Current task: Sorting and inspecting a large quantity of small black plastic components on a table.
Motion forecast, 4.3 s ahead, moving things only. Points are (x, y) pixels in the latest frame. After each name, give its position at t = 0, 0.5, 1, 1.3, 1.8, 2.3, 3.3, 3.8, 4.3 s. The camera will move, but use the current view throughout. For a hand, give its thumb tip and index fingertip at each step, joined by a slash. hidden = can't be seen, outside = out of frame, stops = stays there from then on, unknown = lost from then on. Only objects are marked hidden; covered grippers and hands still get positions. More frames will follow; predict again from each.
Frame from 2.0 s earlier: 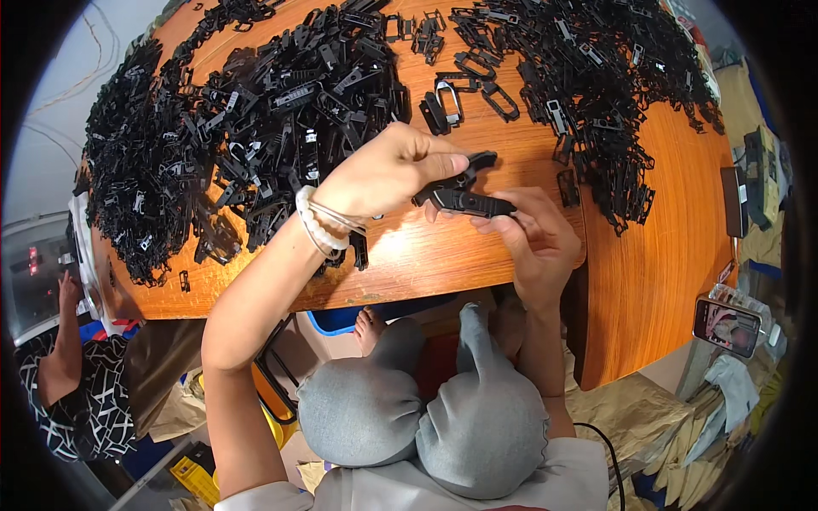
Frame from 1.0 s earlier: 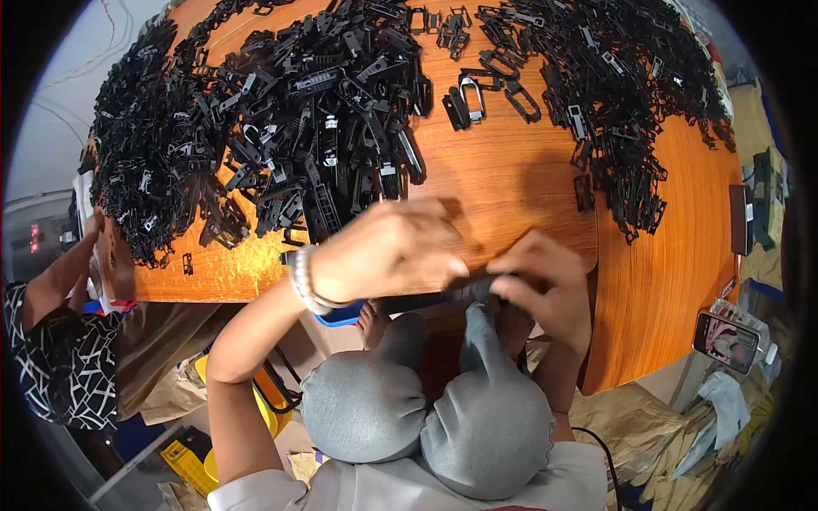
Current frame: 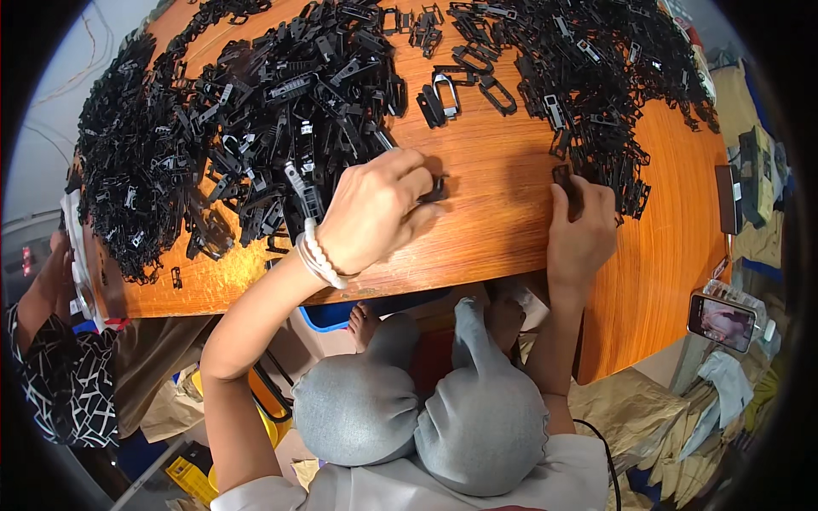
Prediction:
black rectangular buckle frame: (432, 189) (448, 203) (446, 226) (478, 211) (495, 212) (491, 211) (488, 207) (496, 203) (511, 202)
small black plastic insert: (565, 183) (493, 217) (448, 225) (477, 209) (497, 210) (497, 208) (491, 205) (497, 201) (511, 202)
left hand: (437, 209)/(422, 194) (447, 168)/(461, 187) (457, 190)/(456, 227) (441, 165)/(447, 166) (558, 80)/(546, 31) (534, 25)/(533, 16) (353, 19)/outside (377, 29)/(391, 23) (306, 6)/(315, 3)
right hand: (566, 188)/(577, 177) (503, 225)/(510, 207) (463, 242)/(452, 224) (488, 224)/(490, 213) (517, 221)/(512, 214) (509, 221)/(510, 213) (506, 215)/(507, 211) (514, 213)/(512, 207) (531, 211)/(524, 205)

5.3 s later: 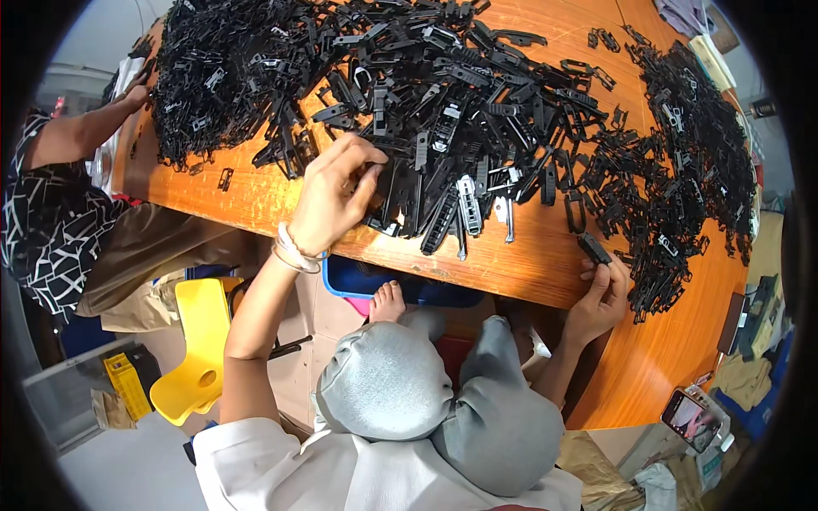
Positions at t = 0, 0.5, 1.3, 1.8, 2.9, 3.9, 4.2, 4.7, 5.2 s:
left hand: (374, 169)/(377, 160) (340, 180)/(339, 171) (402, 209)/(401, 195) (453, 186)/(462, 138) (312, 61)/(306, 51) (414, 118)/(409, 108) (468, 178)/(496, 145) (445, 270)/(449, 202) (499, 235)/(511, 213)

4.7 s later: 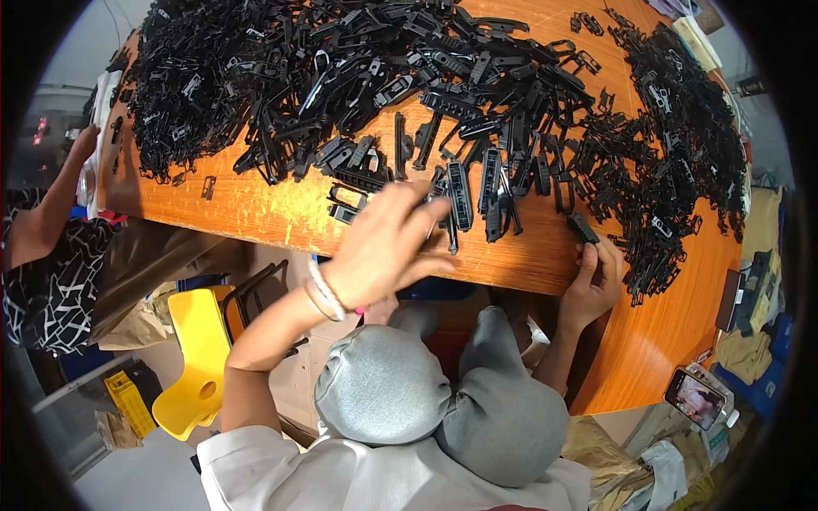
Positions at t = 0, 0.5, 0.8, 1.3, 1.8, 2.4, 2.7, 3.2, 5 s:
black rectangular buckle frame: (583, 230) (584, 229) (586, 233) (588, 232) (594, 212) (594, 202) (595, 200) (596, 202) (628, 197)
small black plastic insert: (583, 230) (584, 229) (586, 233) (588, 232) (594, 212) (594, 202) (595, 200) (596, 202) (628, 197)
black plastic lever: hidden hidden (460, 152) (293, 76) hidden hidden hidden hidden hidden
ribbed black plastic strip: hidden hidden hidden hidden hidden hidden (415, 34) (380, 52) hidden
left hand: (446, 268)/(447, 200) (499, 230)/(510, 207) (450, 157)/(448, 146) (286, 87)/(278, 74) (438, 96)/(441, 50) (491, 119)/(511, 90) (430, 26)/(430, 24) (354, 4)/(412, 24) (423, 253)/(408, 182)
right hand: (592, 245)/(589, 236) (591, 245)/(592, 238) (592, 245)/(591, 240) (594, 248)/(595, 240) (608, 220)/(602, 213) (601, 217)/(601, 211) (601, 213)/(600, 207) (601, 215)/(601, 211) (622, 203)/(626, 192)

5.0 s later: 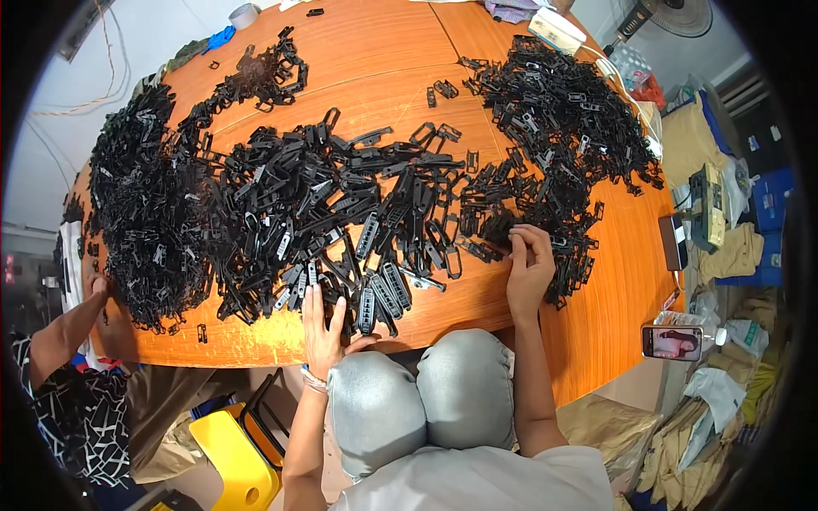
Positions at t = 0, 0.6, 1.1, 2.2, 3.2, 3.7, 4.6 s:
black rectangular buckle frame: (515, 230) (521, 201) (498, 215) (401, 279) hidden hidden hidden
small black plastic insert: (515, 230) (521, 201) (498, 215) (401, 279) hidden hidden hidden
left hand: (374, 338)/(340, 295) (379, 335)/(343, 290) (356, 319)/(309, 291) (374, 272)/(396, 258) (350, 286)/(359, 279) (250, 317)/(254, 315) (176, 336)/(188, 340)
right hand: (512, 238)/(513, 227) (517, 208)/(526, 179) (511, 210)/(506, 193) (418, 270)/(412, 261) (450, 255)/(451, 254) (290, 294)/(282, 288) (366, 343)/(360, 322)

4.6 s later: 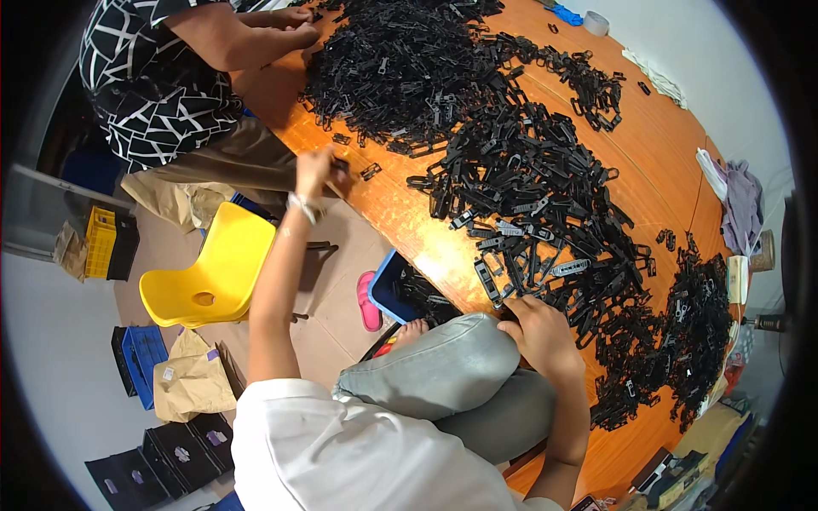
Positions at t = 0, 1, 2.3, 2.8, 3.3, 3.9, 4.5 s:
left hand: (332, 145)/(335, 159) (467, 244)/(462, 197) (439, 217)/(443, 192) (443, 242)/(451, 233) (376, 194)/(370, 187) (457, 194)/(467, 176) (516, 188)/(530, 172)
right hand: (501, 323)/(510, 306) outside/(610, 487) (685, 464)/(666, 476) (643, 380)/(621, 364) (591, 354)/(584, 350) (587, 355)/(578, 351) (582, 356)/(575, 352)

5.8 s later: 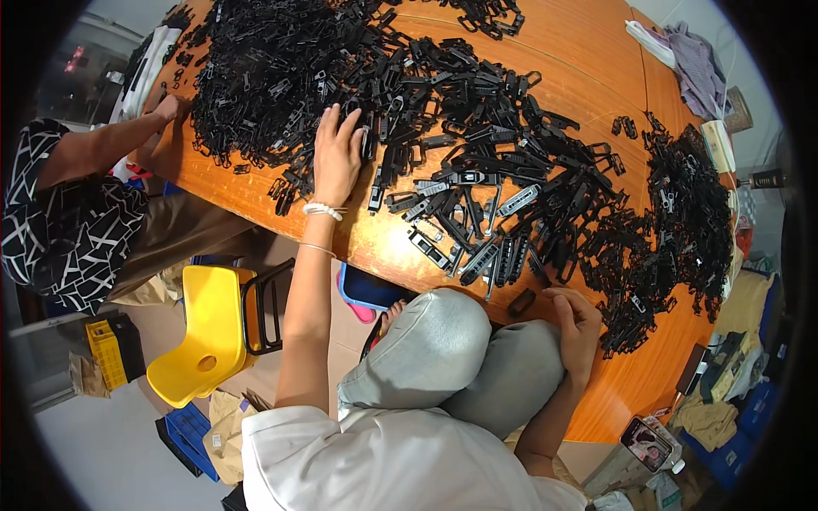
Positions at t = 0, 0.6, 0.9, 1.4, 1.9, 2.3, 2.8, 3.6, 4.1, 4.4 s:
bunch of black plastic levers: hidden (379, 161) (351, 178) (377, 234) (484, 239) (525, 217) (512, 239) (508, 234) (526, 221) (520, 211)
left hand: (357, 129)/(356, 110) (368, 165)/(362, 155) (325, 162)/(318, 153) (378, 195)/(371, 198) (489, 208)/(482, 212) (372, 160)/(355, 151) (373, 186)/(360, 179) (421, 170)/(421, 171) (367, 141)/(359, 145) (390, 155)/(387, 160)
right hand: (559, 294)/(549, 290) (559, 294)/(552, 289) (561, 292)/(550, 288) (552, 277)/(545, 270) (468, 240)/(471, 197) (494, 226)/(490, 213) (495, 213)/(485, 213) (511, 202)/(502, 208) (537, 199)/(509, 181) (556, 183)/(498, 168)

